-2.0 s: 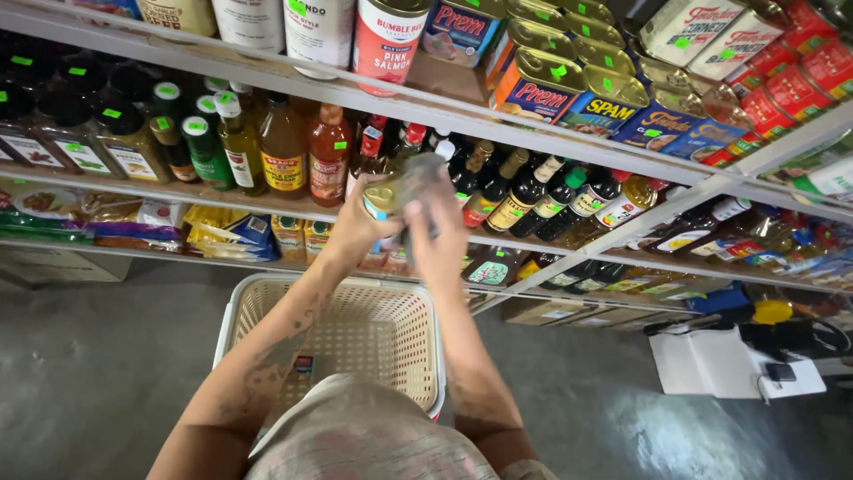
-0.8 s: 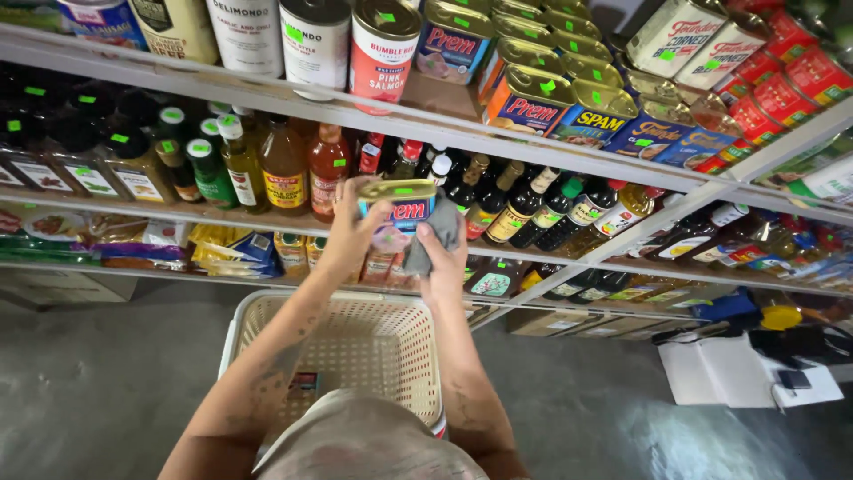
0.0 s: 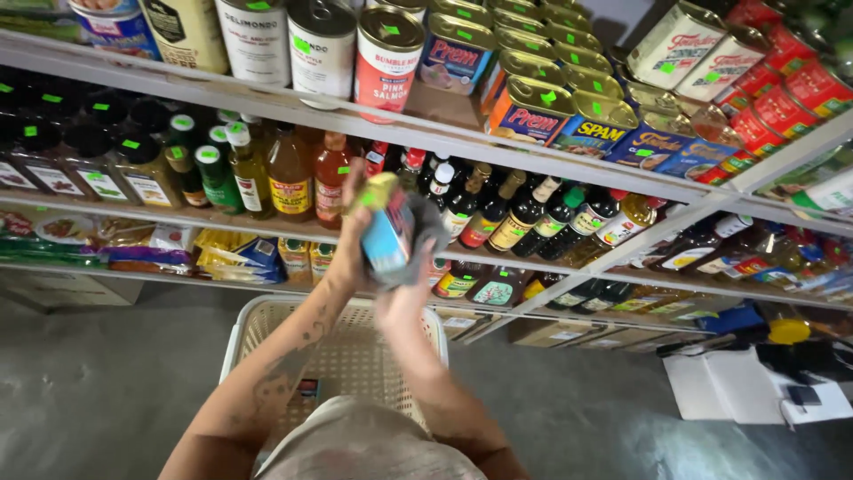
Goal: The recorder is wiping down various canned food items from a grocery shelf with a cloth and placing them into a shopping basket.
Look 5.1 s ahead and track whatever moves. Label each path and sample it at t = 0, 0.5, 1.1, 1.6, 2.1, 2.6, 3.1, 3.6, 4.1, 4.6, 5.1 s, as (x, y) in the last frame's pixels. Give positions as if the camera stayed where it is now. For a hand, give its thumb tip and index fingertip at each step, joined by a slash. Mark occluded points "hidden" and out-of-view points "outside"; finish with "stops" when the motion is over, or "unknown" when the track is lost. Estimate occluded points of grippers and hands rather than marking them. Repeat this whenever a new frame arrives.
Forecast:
grey cloth: (421, 237) (403, 219) (441, 217) (422, 221) (457, 218) (484, 217) (492, 175) (469, 159) (461, 158) (462, 157) (462, 178)
blue Prem luncheon meat can: (384, 229) (381, 266) (385, 221) (394, 207) (391, 203) (406, 198) (490, 111) (462, 90) (462, 75) (461, 67) (462, 67)
left hand: (369, 210)/(348, 158) (394, 243)/(399, 206) (379, 192)/(336, 147) (400, 200)/(388, 186) (341, 172)/(394, 190) (405, 206)/(384, 166) (467, 134)/(452, 62) (434, 109)/(443, 68) (453, 119)/(447, 61) (458, 118)/(425, 73) (453, 109)/(430, 77)
right hand: (431, 231)/(411, 223) (423, 221)/(416, 222) (435, 219)/(437, 198) (431, 221)/(443, 195) (450, 243)/(474, 220) (478, 212)/(501, 178) (480, 139)/(541, 107) (472, 118)/(499, 109) (475, 129)/(484, 77) (471, 131)/(495, 76) (472, 126)/(495, 75)

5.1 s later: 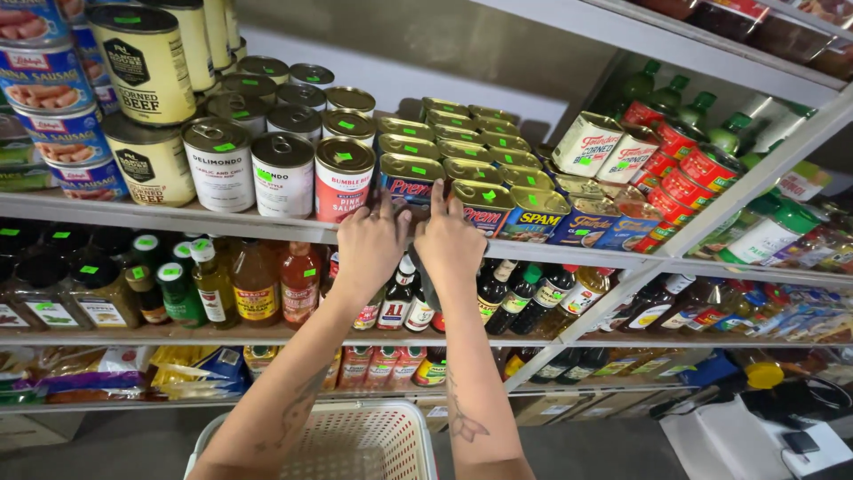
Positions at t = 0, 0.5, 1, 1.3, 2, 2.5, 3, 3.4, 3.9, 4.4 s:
grey cloth: (422, 273) (419, 277) (376, 333) (348, 368) outside (305, 477) (302, 359) (379, 295) (368, 312) (380, 315)
blue Prem luncheon meat can: (411, 181) (409, 184) (397, 167) stops
blue Prem luncheon meat can: hidden hidden hidden hidden outside (302, 477) (290, 399) (324, 322) (321, 313) (340, 345)
left hand: (406, 216)/(383, 191) (398, 216)/(383, 193) (402, 242)/(399, 206) (332, 355)/(338, 332) outside (308, 474)/(284, 467) (300, 410)/(294, 381) (339, 349)/(311, 314) (334, 307)/(326, 299) (324, 314)/(330, 323)
right hand: (425, 227)/(440, 184) (421, 231)/(439, 189) (422, 238)/(429, 218) (356, 343)/(351, 333) (327, 477)/(333, 479) (300, 450)/(310, 455) (285, 384)/(289, 359) (360, 310)/(382, 292) (354, 330)/(368, 299) (369, 333)/(369, 309)

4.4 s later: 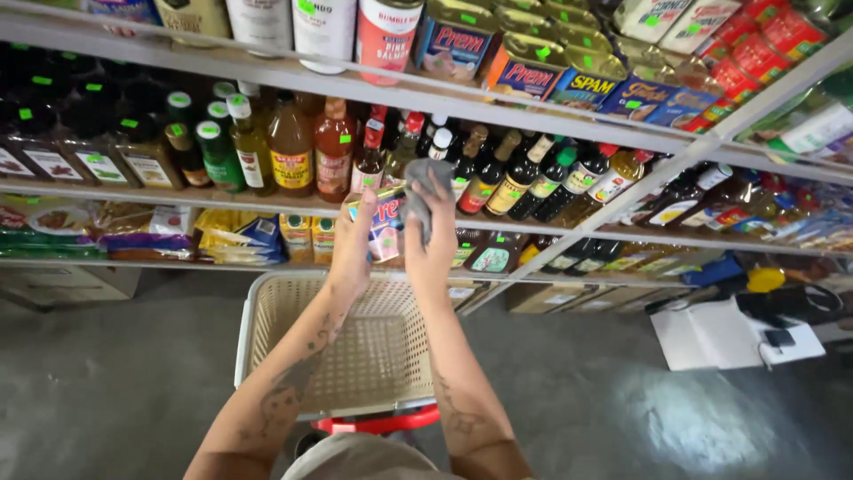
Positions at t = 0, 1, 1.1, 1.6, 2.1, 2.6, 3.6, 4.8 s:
grey cloth: (425, 193) (361, 212) (364, 213) (386, 206) (404, 224) (397, 198) (277, 184) (290, 144)
blue Prem luncheon meat can: (380, 224) (309, 216) (311, 216) (332, 218) (354, 214) (357, 202) (233, 173) (253, 162)
left hand: (367, 192)/(370, 203) (260, 186)/(280, 203) (259, 183)/(280, 201) (275, 191)/(320, 190) (323, 185)/(328, 179) (392, 245)/(328, 158) (241, 190)/(242, 174) (275, 211)/(288, 103)
right hand: (413, 210)/(415, 186) (356, 190)/(376, 181) (351, 201)/(381, 196) (389, 196)/(410, 185) (413, 189)/(395, 185) (404, 199)/(396, 184) (271, 223)/(272, 193) (295, 162)/(291, 151)

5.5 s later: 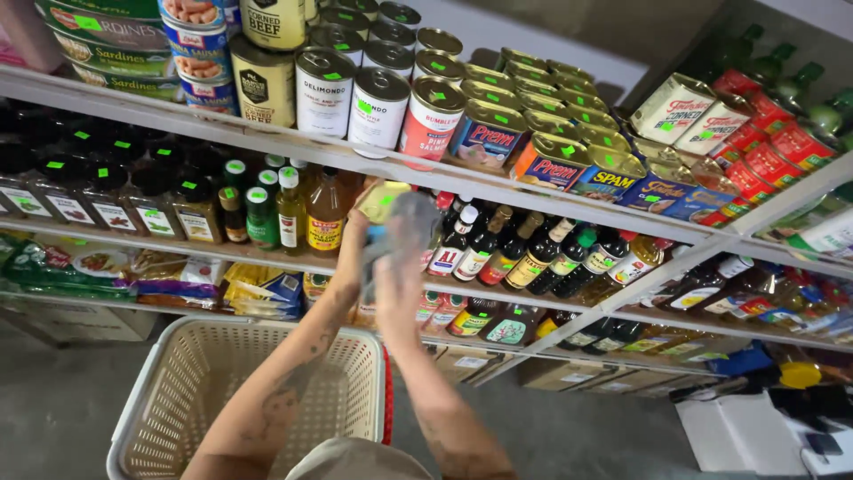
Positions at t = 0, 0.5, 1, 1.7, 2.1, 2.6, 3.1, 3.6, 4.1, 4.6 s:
grey cloth: (404, 233) (403, 250) (409, 232) (408, 202) (390, 218) (366, 247) (337, 213) (360, 257) (399, 230) (429, 230)
blue Prem luncheon meat can: (378, 213) (387, 208) (374, 205) (374, 241) (345, 232) (336, 266) (317, 234) (334, 239) (377, 261) (388, 252)
left hand: (382, 216)/(393, 193) (358, 198)/(357, 169) (360, 189)/(380, 206) (390, 247)/(375, 215) (360, 229)/(347, 219) (338, 213)/(355, 229) (343, 257)/(313, 213) (324, 229)/(345, 242) (394, 287)/(380, 244) (402, 270)/(370, 234)
right hand: (391, 254)/(391, 232) (370, 251)/(414, 214) (382, 241)/(433, 223) (379, 216)/(394, 193) (376, 244)/(394, 222) (340, 281)/(340, 252) (326, 234)/(330, 206) (334, 272)/(350, 250) (376, 256)/(384, 237) (414, 249)/(428, 240)

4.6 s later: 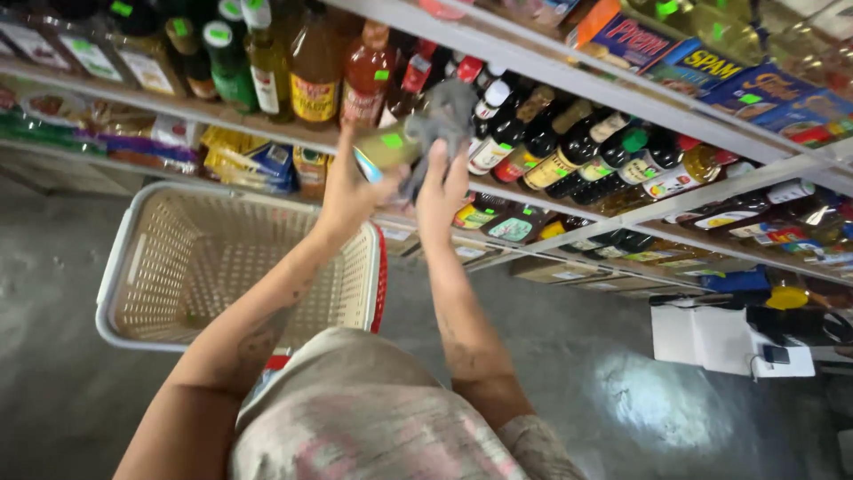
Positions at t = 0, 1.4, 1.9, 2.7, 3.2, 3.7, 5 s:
grey cloth: (444, 127) (367, 166) (437, 153) (453, 160) (500, 151) (559, 180) (547, 97)
blue Prem luncheon meat can: (386, 151) (337, 182) (390, 152) (429, 145) (430, 171) (569, 107) (565, 4)
left hand: (403, 177)/(365, 121) (342, 164)/(326, 122) (385, 139)/(338, 101) (461, 193)/(391, 81) (444, 189)/(426, 98) (540, 155)/(549, 41) (531, 27)/outside
right hand: (421, 151)/(441, 139) (373, 169)/(375, 137) (422, 144)/(463, 129) (456, 175)/(448, 166) (477, 173)/(498, 129) (540, 150)/(625, 104) (534, 94)/(601, 25)

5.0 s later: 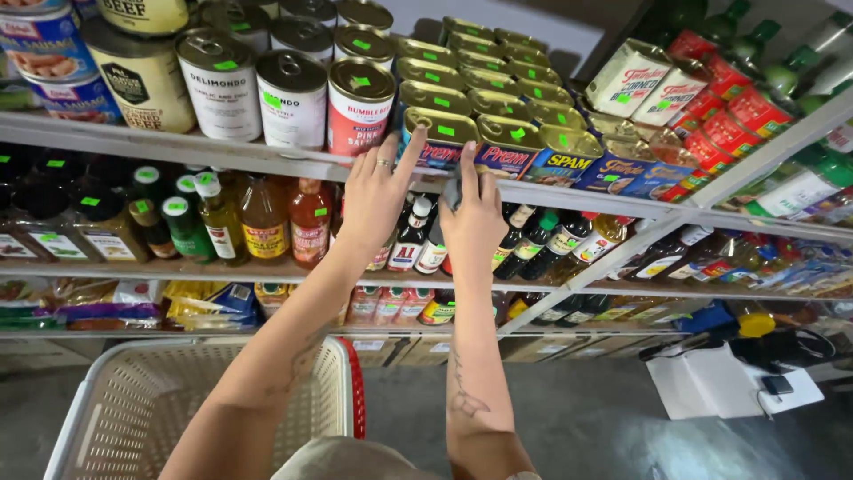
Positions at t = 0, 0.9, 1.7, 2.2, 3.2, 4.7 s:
grey cloth: (449, 200) (444, 199) (443, 200) (441, 200) (376, 162) (351, 410)
left hand: (418, 159)/(421, 127) (400, 165)/(394, 104) (398, 190)/(412, 119) (399, 188)/(410, 118) (348, 128)/(352, 83) (325, 390)/(327, 420)
right hand: (442, 199)/(466, 148) (436, 207)/(467, 147) (432, 210)/(463, 143) (434, 210)/(462, 140) (363, 140)/(380, 87) (330, 411)/(332, 387)

